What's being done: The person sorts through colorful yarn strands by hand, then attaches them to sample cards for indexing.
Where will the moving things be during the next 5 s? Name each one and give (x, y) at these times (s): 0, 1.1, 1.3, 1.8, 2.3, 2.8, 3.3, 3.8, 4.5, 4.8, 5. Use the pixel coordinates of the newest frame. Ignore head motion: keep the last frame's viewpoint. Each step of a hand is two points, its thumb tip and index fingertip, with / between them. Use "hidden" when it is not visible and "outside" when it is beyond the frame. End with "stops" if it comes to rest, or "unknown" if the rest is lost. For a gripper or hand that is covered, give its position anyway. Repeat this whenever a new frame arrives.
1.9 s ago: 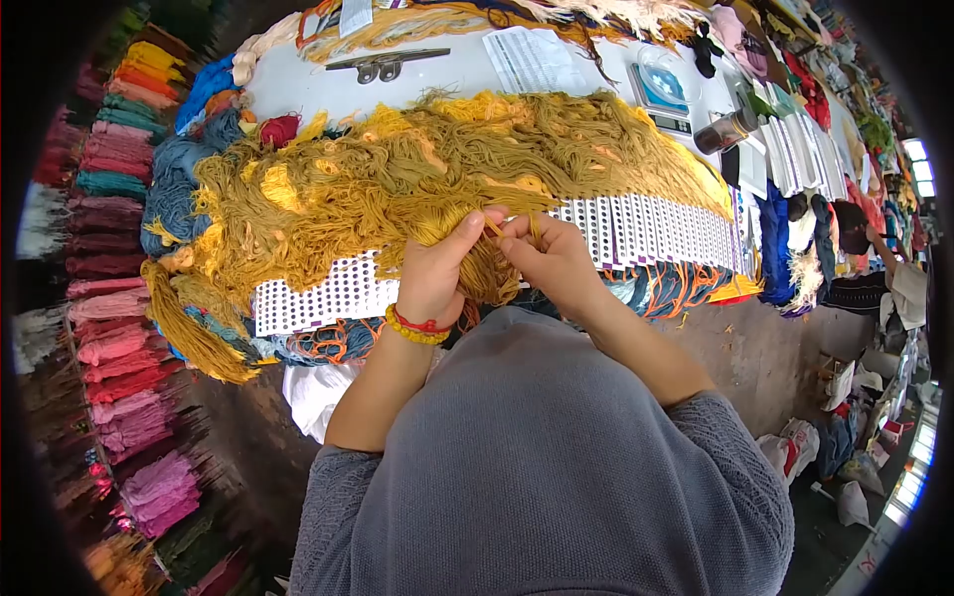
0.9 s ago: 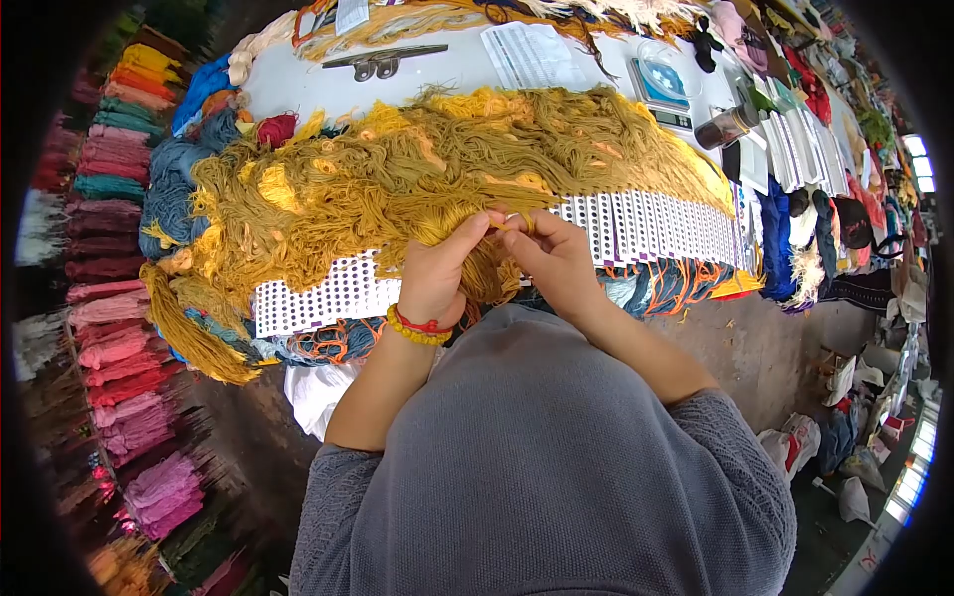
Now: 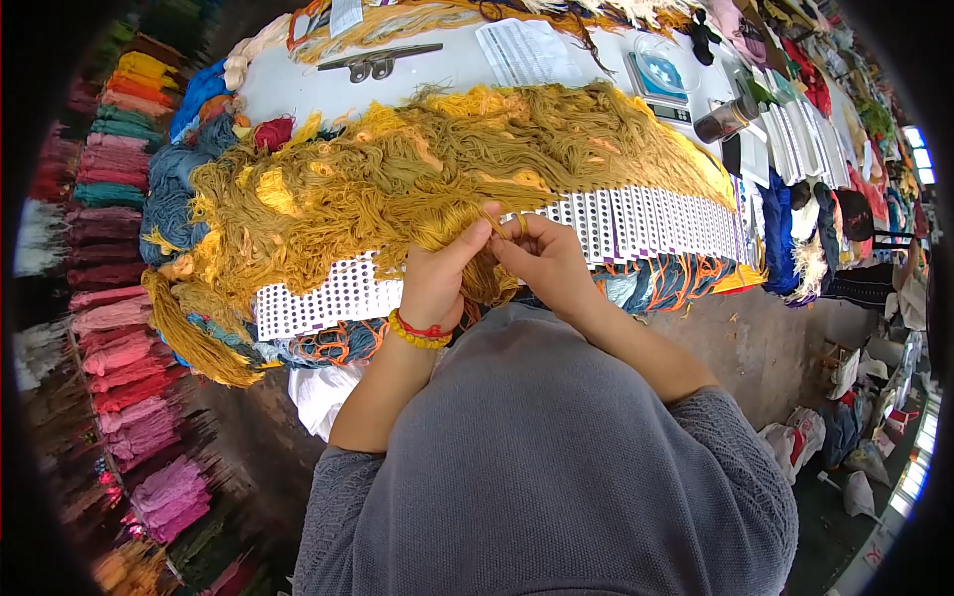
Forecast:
mustard yellow yarn bundle: (450, 228) (445, 226) (445, 224) (449, 226) (455, 227) (473, 235) (430, 205) (271, 225) (477, 195) stops
thin tuft of mustard yarn: hidden hidden hidden hidden hidden hidden (605, 169) (752, 214) (667, 192) stops
left hand: (480, 222)/(490, 209) (461, 207)/(505, 209) (467, 207)/(503, 210) (486, 224)/(490, 213) (484, 221)/(494, 213) (469, 211)/(484, 216) (317, 198)/(317, 210) (204, 165)/(212, 174) (577, 199)/(578, 203) stops
right hand: (496, 248)/(495, 245) (494, 247)/(492, 235) (496, 242)/(493, 235) (504, 232)/(507, 236) (511, 234)/(510, 238) (539, 219)/(539, 221) (673, 145)/(668, 147) (824, 198)/(816, 192) (592, 202)/(592, 196) stops

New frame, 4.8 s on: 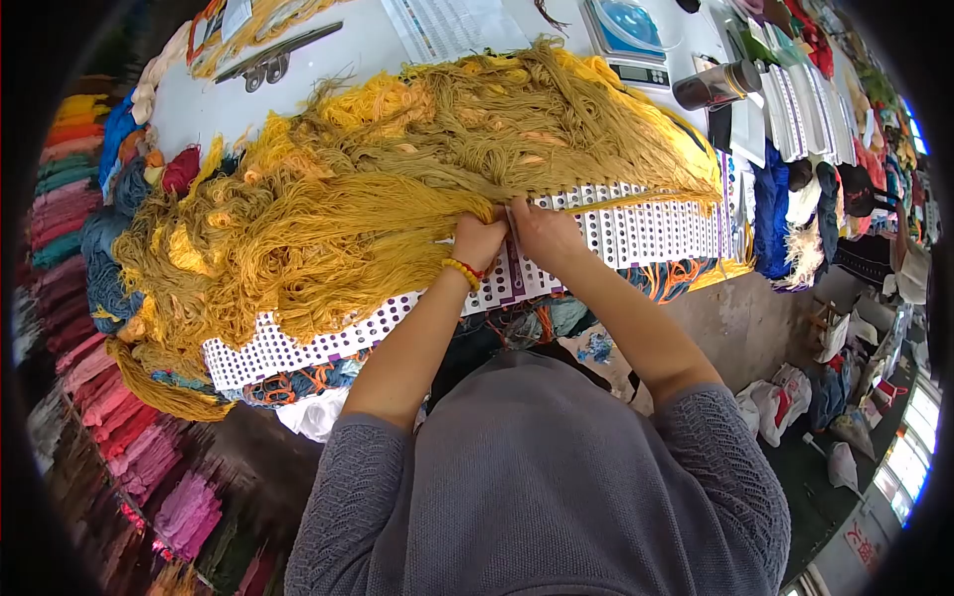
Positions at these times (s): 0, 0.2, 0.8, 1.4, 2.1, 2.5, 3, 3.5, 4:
mustard yellow yarn bundle: (380, 235) (382, 233) (374, 232) (391, 231) (397, 229) (395, 229) (384, 230) (324, 256) (406, 244)
thin tuft of mustard yarn: (626, 201) (626, 201) (621, 200) (621, 203) (612, 214) (599, 230) (612, 224) hidden hidden
white perforated sample card: (511, 261) (512, 258) (537, 269) (537, 269) (537, 269) (537, 269) (537, 269) (537, 269) hidden
left hand: (505, 220)/(511, 219) (508, 216)/(510, 216) (494, 225)/(476, 224) (499, 212)/(504, 220) (501, 210)/(516, 213) (511, 229)/(509, 208) (495, 235)/(501, 230) (258, 246)/(262, 259) (508, 215)/(536, 212)
right hand: (523, 222)/(527, 215) (517, 218)/(523, 207) (523, 225)/(531, 209) (519, 217)/(525, 209) (569, 239)/(571, 248) (513, 270)/(518, 265) (526, 222)/(520, 209) (524, 220)/(518, 209) (528, 249)/(527, 242)

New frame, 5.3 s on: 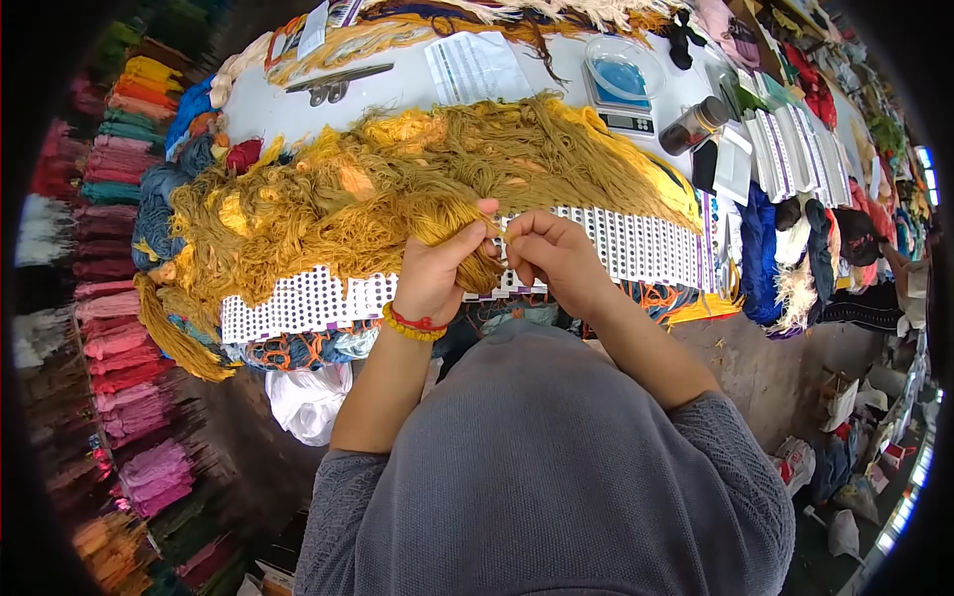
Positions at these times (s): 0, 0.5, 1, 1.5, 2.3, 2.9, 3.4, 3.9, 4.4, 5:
mustard yellow yarn bundle: (440, 223) (439, 224) (449, 231) (450, 232) (451, 232) (446, 229) (444, 235) (446, 231) (424, 244) (290, 235)
thin tuft of mustard yarn: hidden hidden hidden hidden hidden (526, 230) (512, 231) (516, 225) (505, 216) (682, 207)
left hand: (477, 224)/(489, 204) (480, 227)/(483, 208) (471, 216)/(501, 221) (472, 216)/(499, 214) (494, 226)/(498, 216) (469, 219)/(482, 219) (465, 216)/(496, 216) (480, 225)/(483, 218) (412, 208)/(423, 217) (169, 224)/(176, 221)
right hand: (515, 245)/(510, 240) (501, 253)/(503, 252) (556, 209)/(531, 216) (507, 245)/(502, 245) (503, 246)/(503, 254) (525, 232)/(510, 238) (488, 245)/(486, 245) (498, 233)/(494, 237) (512, 207)/(519, 209) (776, 217)/(767, 216)

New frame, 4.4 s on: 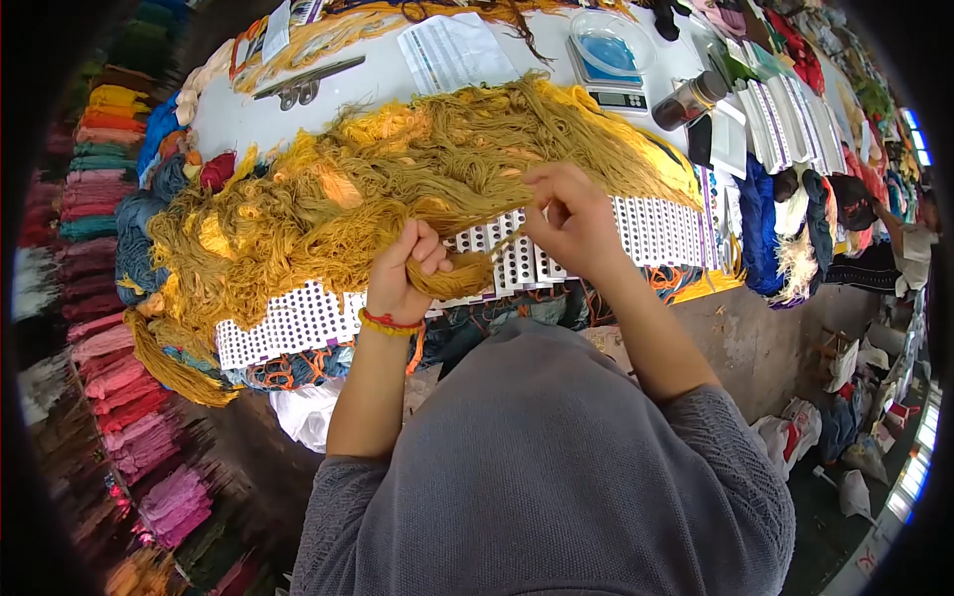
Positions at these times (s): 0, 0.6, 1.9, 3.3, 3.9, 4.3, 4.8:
mustard yellow yarn bundle: (425, 261) (276, 251) (400, 228) (403, 227) (421, 209) (475, 239) (454, 252)
thin tuft of mustard yarn: (514, 226) (682, 185) (603, 203) (558, 200) hidden hidden hidden
left hand: (408, 221)/(421, 232) (149, 260)/(156, 256) (505, 219)/(508, 222) (407, 219)/(405, 228) (512, 207)/(519, 199) (489, 202)/(537, 207) (511, 262)/(501, 211)
right hand: (522, 215)/(530, 217) (779, 194)/(770, 193) (512, 219)/(520, 213) (502, 231)/(513, 211) (514, 227)/(510, 221) (544, 245)/(532, 243) (537, 275)/(531, 275)

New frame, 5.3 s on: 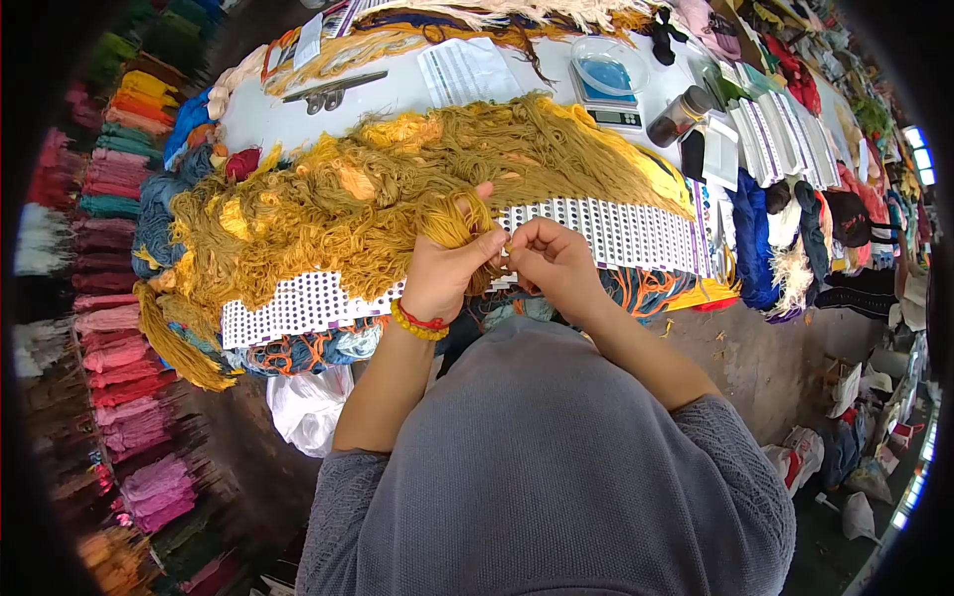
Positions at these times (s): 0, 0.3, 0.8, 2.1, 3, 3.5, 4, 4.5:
mustard yellow yarn bundle: (447, 222) (432, 220) (403, 215) (452, 209) (447, 199) (443, 199) (452, 203) (457, 202)
left hand: (501, 231)/(489, 192) (481, 227)/(470, 184) (447, 223)/(437, 175) (468, 184)/(503, 189) (489, 197)/(484, 171) (485, 199)/(486, 175) (497, 210)/(500, 188) (499, 212)/(499, 187)
right hand: (513, 252)/(512, 252) (509, 239)/(505, 240) (473, 244)/(471, 243) (499, 228)/(494, 227) (509, 219)/(510, 224) stops

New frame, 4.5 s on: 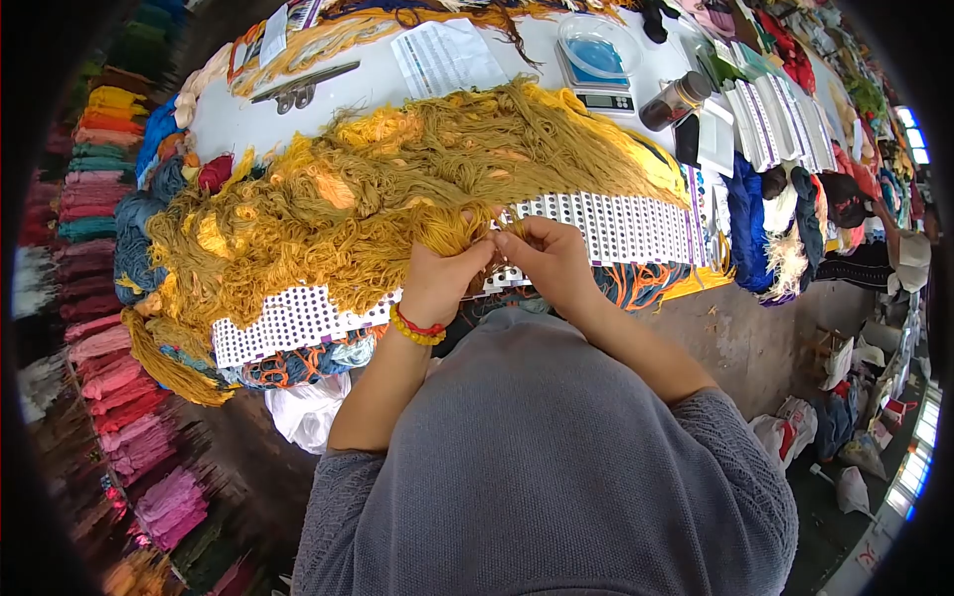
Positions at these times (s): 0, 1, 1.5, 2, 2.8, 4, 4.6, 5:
mustard yellow yarn bundle: (446, 229) (326, 250) (284, 228) (289, 210) (398, 230) (403, 215) (387, 228) (339, 195)
thin tuft of mustard yarn: (516, 228) (592, 185) (661, 203) (649, 195) (598, 200) (590, 198) hidden hidden
left hand: (493, 243)/(491, 213) (228, 244)/(236, 241) (223, 199)/(229, 199) (303, 184)/(312, 183) (505, 213)/(508, 216) (501, 206)/(510, 211) (376, 210)/(372, 219) (397, 175)/(410, 185)
right hand: (501, 242)/(499, 248) (671, 169)/(671, 173) (734, 183)/(733, 184) (692, 181)/(689, 175) (518, 213)/(521, 209) (520, 214)/(521, 210) (504, 223)/(514, 205) (505, 215)/(515, 204)

